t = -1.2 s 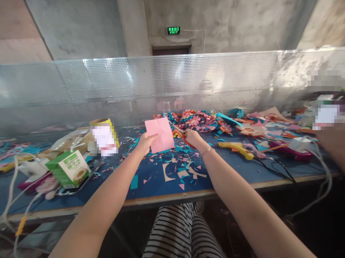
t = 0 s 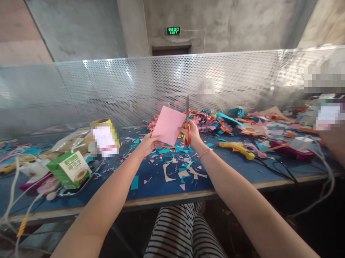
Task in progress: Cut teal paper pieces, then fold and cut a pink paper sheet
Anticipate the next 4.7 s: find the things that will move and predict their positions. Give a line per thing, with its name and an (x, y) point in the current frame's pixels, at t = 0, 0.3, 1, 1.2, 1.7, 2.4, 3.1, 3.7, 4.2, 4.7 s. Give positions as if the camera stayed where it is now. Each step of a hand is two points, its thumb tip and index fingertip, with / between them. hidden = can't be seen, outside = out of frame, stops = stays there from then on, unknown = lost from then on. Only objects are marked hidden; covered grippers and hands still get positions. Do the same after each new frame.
pink paper sheet: (169, 125) (167, 123) (151, 119) (151, 121) (158, 123) (158, 123) (157, 123) (160, 124) stops
scissors with red and yellow handles: (187, 127) (188, 124) (181, 131) (176, 135) stops
left hand: (163, 136)/(162, 133) (166, 136)/(164, 131) (153, 130)/(151, 129) (152, 131)/(150, 131) (157, 134)/(155, 134) (157, 134)/(155, 135) (157, 134)/(156, 134) (159, 136)/(157, 136) stops

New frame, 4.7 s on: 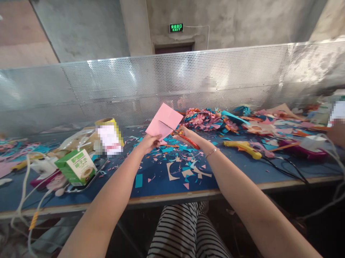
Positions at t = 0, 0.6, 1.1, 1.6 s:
left hand: (163, 135)/(161, 135) (159, 131)/(161, 130) (159, 128)/(158, 132) unknown
right hand: (173, 138)/(178, 134) (173, 140)/(177, 138) (172, 138)/(178, 138) (173, 135)/(181, 141)

